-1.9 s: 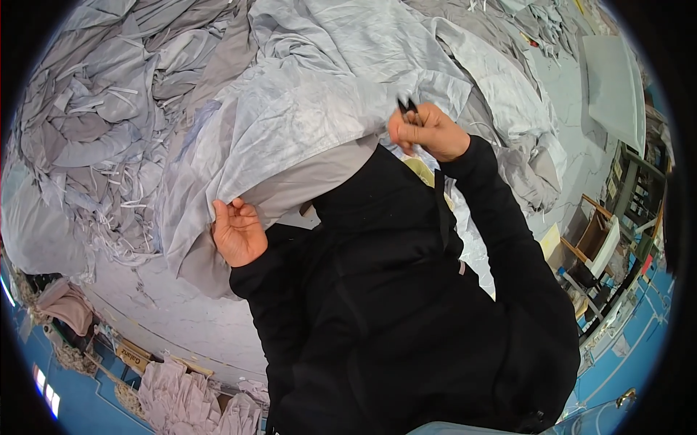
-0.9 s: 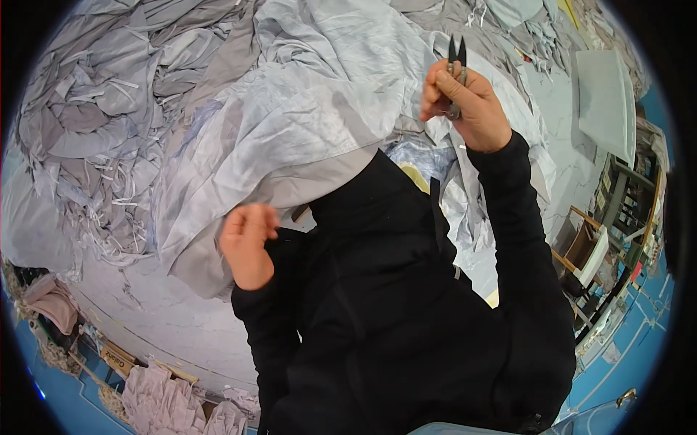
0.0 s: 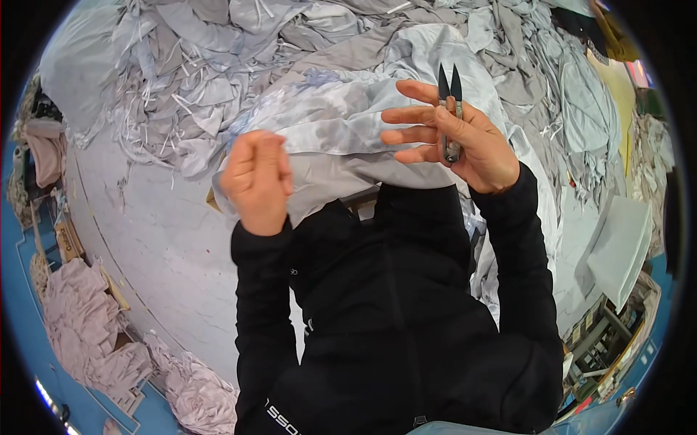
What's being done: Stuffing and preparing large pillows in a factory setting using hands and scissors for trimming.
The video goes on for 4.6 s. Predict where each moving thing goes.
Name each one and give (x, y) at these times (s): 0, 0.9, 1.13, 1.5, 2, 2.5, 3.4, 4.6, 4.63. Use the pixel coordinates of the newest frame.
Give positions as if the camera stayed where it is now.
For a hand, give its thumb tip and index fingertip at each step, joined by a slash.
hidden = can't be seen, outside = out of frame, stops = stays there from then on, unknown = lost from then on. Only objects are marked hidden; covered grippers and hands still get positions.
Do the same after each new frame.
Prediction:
black thread snips: (451, 111) (381, 130) (420, 119) (451, 114) (512, 135) (425, 151) (463, 146) (401, 152) (396, 151)
light blue and grey fabric cover: (348, 125) (348, 125) (348, 125) (348, 125) (348, 125) (371, 128) (367, 135) (356, 132) (355, 132)
left hand: (275, 135)/(285, 141) (243, 158)/(249, 160) (158, 205)/(163, 203) (214, 202)/(217, 204) (231, 208)/(242, 208) (397, 152)/(396, 155) (394, 149)/(393, 157) (365, 153)/(373, 154) (363, 153)/(372, 153)
right hand: (445, 103)/(404, 87) (373, 149)/(341, 123) (408, 134)/(381, 112) (441, 120)/(417, 106) (494, 130)/(479, 133) (417, 151)/(418, 136) (454, 141)/(456, 142) (398, 156)/(398, 153) (392, 155)/(393, 151)

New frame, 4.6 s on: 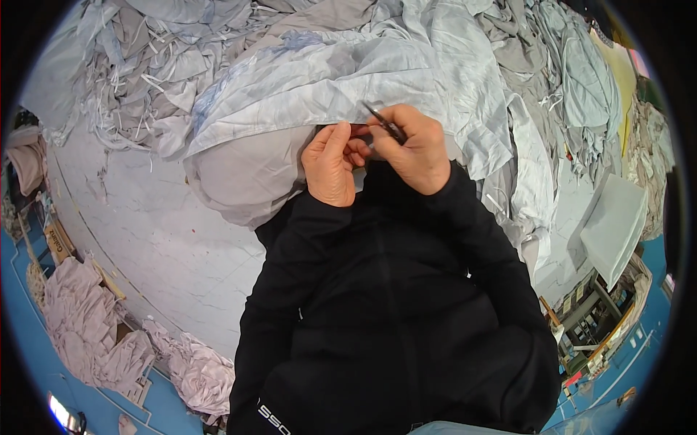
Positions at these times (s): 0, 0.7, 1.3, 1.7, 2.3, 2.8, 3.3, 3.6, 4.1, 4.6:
black thread snips: (386, 123) (400, 117) (392, 116) (378, 117) (382, 120) (380, 121) (380, 119) (407, 110) (394, 162) (374, 182)
left hand: (346, 125)/(356, 125) (341, 122)/(348, 129) (347, 118)/(355, 126) (349, 118)/(356, 123) (350, 120)/(354, 123) (350, 120)/(353, 125) (351, 120)/(354, 125) (349, 119)/(352, 125) (368, 154)/(377, 147) (253, 221)/(258, 226)
right hand: (381, 128)/(381, 122) (388, 120)/(391, 118) (381, 121)/(382, 116) (371, 123)/(366, 105) (379, 118)/(382, 111) (375, 121)/(371, 109) (378, 121)/(380, 114) (396, 106)/(399, 103) (380, 161)/(379, 159) (367, 198)/(364, 175)

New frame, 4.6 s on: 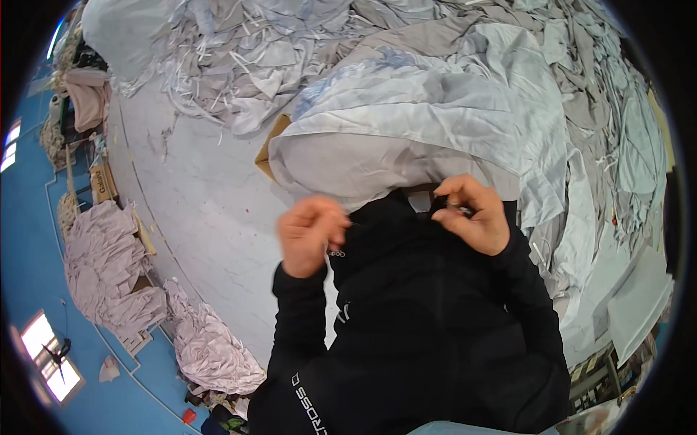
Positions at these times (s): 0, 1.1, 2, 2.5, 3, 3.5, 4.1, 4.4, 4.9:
black thread snips: (450, 203) (514, 172) (526, 131) (528, 134) (479, 141) (493, 162) (587, 163) (517, 197) (498, 191)
light blue and grey fabric cover: (414, 117) (460, 127) (427, 119) (419, 130) (464, 119) (481, 111) (450, 98) (419, 127) (402, 130)
left hand: (334, 211)/(337, 217) (394, 147)/(401, 127) (325, 95)/(329, 106) (311, 101)/(314, 109) (263, 121)/(250, 108) (445, 140)/(455, 132) (201, 127)/(208, 114) (206, 169)/(212, 163) (237, 155)/(236, 151)
right hand: (441, 216)/(444, 195) (495, 176)/(516, 155) (510, 132)/(507, 139) (511, 136)/(509, 140) (473, 143)/(476, 130) (489, 158)/(495, 145) (579, 151)/(593, 142) (522, 189)/(523, 181) (506, 181)/(502, 170)

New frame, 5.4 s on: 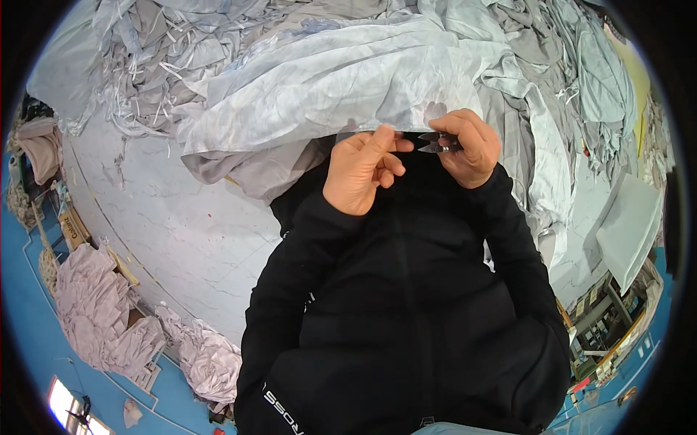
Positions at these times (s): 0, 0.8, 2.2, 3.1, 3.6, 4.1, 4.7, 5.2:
black thread snips: (440, 142) (447, 138) (447, 139) (485, 115) (467, 120) (465, 122) (462, 125) (280, 161)
light blue and grey fabric cover: (343, 89) (342, 93) (343, 100) (321, 92) (327, 91) (321, 92) (312, 99) (277, 108)
left hand: (383, 129)/(397, 139) (364, 165)/(372, 176) (356, 175)/(360, 182) (228, 173)/(227, 176) (255, 155)/(241, 147) (268, 142)/(261, 142) (209, 190)/(212, 191) (181, 220)/(188, 222)
right hand: (446, 132)/(439, 122) (449, 130)/(445, 118) (448, 135)/(442, 122) (467, 104)/(469, 98) (455, 112)/(455, 102) (456, 118)/(455, 107) (451, 122)/(450, 110) (294, 172)/(275, 148)

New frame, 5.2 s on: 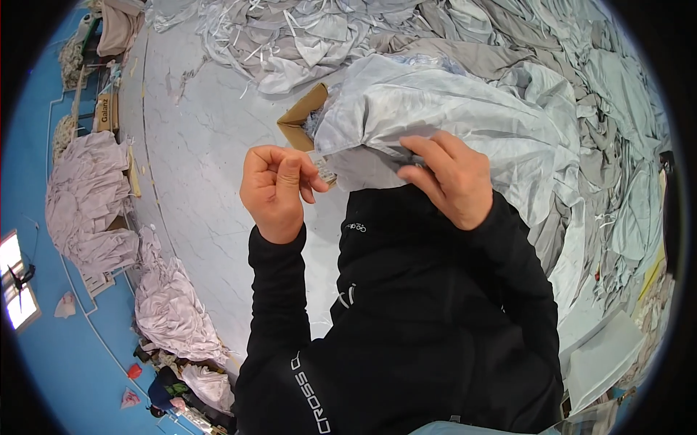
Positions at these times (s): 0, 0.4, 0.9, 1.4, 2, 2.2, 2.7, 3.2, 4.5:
black thread snips: (408, 159) (384, 151) (386, 152) (421, 160) (385, 111) (391, 114) (400, 134) (396, 135) (536, 229)
light blue and grey fabric cover: (441, 117) (437, 112) (436, 112) (431, 113) (439, 109) (437, 108) (425, 104) (419, 107) (489, 139)
left hand: (289, 153)/(291, 161) (298, 166)/(294, 173) (290, 166)/(287, 172) (297, 152)/(295, 151) (366, 135)/(363, 121) (367, 133)/(367, 126) (336, 147)/(336, 150) (282, 154)/(284, 157) (420, 184)/(448, 149)
right hand: (413, 174)/(413, 146) (393, 163)/(394, 144) (396, 163)/(398, 148) (425, 165)/(431, 145) (383, 119)/(387, 113) (391, 122)/(397, 116) (395, 143)/(400, 126) (394, 144)/(399, 127) (512, 225)/(542, 209)

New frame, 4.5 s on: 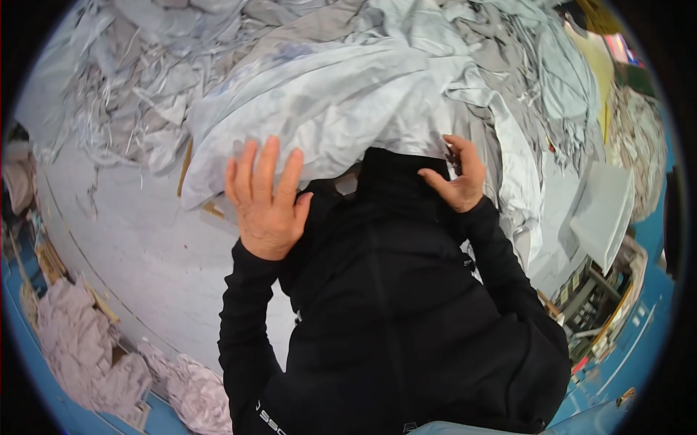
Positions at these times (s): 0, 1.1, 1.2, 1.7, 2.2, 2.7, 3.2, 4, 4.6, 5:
black thread snips: (454, 159) (443, 134) (440, 130) (432, 111) (572, 120) (474, 44) (450, 49) (375, 80) (363, 80) (336, 89)
light blue and grey fabric cover: (343, 109) (366, 86) (353, 78) (329, 82) (354, 93) (315, 111) (302, 121) (317, 95) (318, 92) (314, 96)
left hand: (303, 193)/(301, 151) (121, 148)/(118, 131) (104, 159)/(104, 145) (99, 187)/(97, 175) (82, 220)/(79, 201) (149, 190)/(155, 192) (168, 184)/(172, 188) (287, 117)/(281, 100) (288, 101)/(286, 100) (265, 95)/(265, 94)
right hand: (426, 169)/(448, 136) (431, 142)/(428, 127) (429, 138)/(426, 119) (424, 115)/(422, 99) (556, 114)/(549, 104) (458, 44)/(458, 44) (439, 43)/(441, 42) (360, 79)/(357, 72) (354, 85)/(351, 77) (335, 96)/(331, 80)

